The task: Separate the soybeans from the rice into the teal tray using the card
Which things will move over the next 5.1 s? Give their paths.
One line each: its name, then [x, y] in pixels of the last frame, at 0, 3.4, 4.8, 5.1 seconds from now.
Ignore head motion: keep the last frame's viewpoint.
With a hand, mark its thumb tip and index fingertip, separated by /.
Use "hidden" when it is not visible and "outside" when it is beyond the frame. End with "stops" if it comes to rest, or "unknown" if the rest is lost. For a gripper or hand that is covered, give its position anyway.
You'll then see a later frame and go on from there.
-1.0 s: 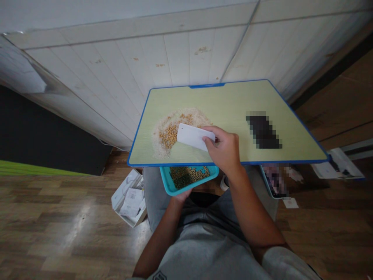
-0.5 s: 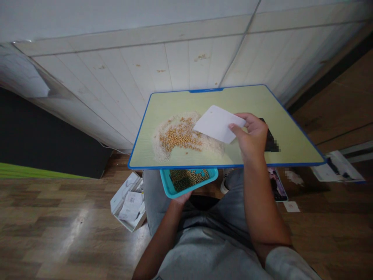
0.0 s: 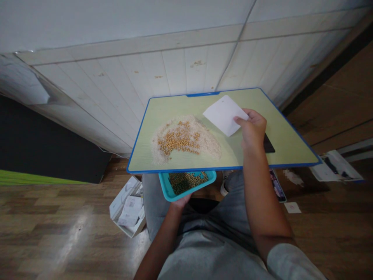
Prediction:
white card: [226, 115] [193, 143] [182, 159] [184, 156]
yellow soybeans: [177, 142] [169, 143] [174, 143] [169, 143]
right hand: [233, 118]/[236, 113] [202, 143]/[195, 137] [192, 155]/[183, 152] [194, 153]/[186, 149]

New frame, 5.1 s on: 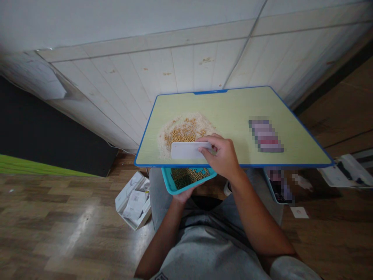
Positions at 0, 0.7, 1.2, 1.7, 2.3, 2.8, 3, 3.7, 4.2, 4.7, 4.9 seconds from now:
white card: [191, 151] [196, 148] [196, 144] [201, 130] [200, 131] [198, 132] stops
right hand: [200, 148]/[193, 144] [205, 146]/[200, 142] [207, 143]/[201, 141] [211, 134]/[205, 126] [208, 133]/[201, 126] [207, 134]/[199, 128] stops

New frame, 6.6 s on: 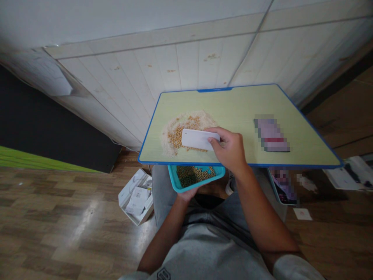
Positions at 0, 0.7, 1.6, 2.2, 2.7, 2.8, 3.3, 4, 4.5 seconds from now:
white card: [200, 139] [200, 139] [196, 144] [194, 149] [195, 153] [195, 153] [197, 153] [179, 152] [165, 155]
teal plastic tray: [195, 176] [195, 176] [195, 176] [194, 175] [194, 176] [194, 176] [193, 177] [182, 175] [175, 177]
left hand: [178, 167]/[191, 161] [178, 166]/[191, 159] [179, 167]/[191, 160] [178, 168]/[190, 159] [180, 166]/[191, 159] [180, 166]/[192, 159] [179, 167]/[188, 158] [171, 165]/[182, 157] [168, 166]/[174, 156]
right hand: [210, 139]/[202, 133] [210, 139]/[203, 133] [206, 142]/[198, 138] [204, 146]/[195, 144] [205, 148]/[197, 146] [206, 149]/[197, 147] [207, 149]/[199, 148] [189, 150]/[179, 147] [176, 153]/[165, 150]

